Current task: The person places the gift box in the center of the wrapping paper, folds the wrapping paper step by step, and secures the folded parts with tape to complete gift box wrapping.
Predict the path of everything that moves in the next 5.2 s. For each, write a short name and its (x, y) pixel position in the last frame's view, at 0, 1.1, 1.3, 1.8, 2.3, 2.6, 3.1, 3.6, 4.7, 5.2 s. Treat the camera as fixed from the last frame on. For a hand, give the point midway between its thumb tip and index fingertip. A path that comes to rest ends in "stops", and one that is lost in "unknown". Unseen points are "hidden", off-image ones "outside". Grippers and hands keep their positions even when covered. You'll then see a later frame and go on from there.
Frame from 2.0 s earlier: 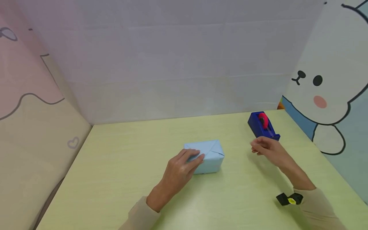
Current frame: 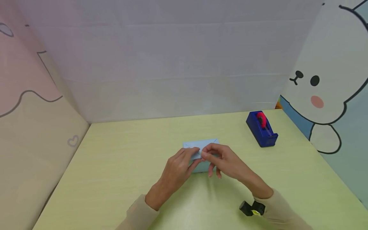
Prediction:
right hand: (201, 156) (202, 158) (203, 158) (200, 155) (202, 157) (203, 158) (204, 162) (204, 156) (204, 157) (204, 161)

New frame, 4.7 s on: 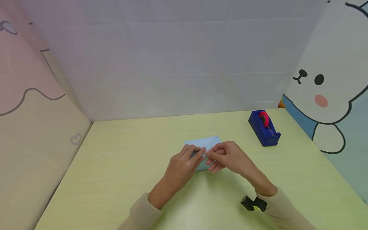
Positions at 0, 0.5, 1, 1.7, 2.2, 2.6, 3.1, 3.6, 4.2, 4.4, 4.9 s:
small strip of translucent pink tape: (206, 154) (206, 155) (206, 155) (205, 153) (205, 153) hidden hidden hidden (204, 151) (204, 151) (204, 143)
left hand: (204, 154) (203, 154) (203, 154) (203, 154) (202, 155) (203, 154) (202, 155) (200, 155) (191, 154) (190, 153) (190, 148)
right hand: (206, 156) (207, 160) (206, 163) (206, 155) (206, 155) (206, 154) (205, 155) (209, 154) (215, 151) (215, 150) (216, 144)

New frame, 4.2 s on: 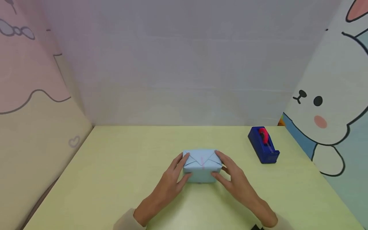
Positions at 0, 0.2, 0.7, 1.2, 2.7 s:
small strip of translucent pink tape: (202, 162) (202, 162) (202, 155) (201, 148) hidden
left hand: (189, 164) (188, 163) (188, 158) (188, 154) (187, 154)
right hand: (213, 163) (213, 162) (214, 156) (212, 152) (211, 151)

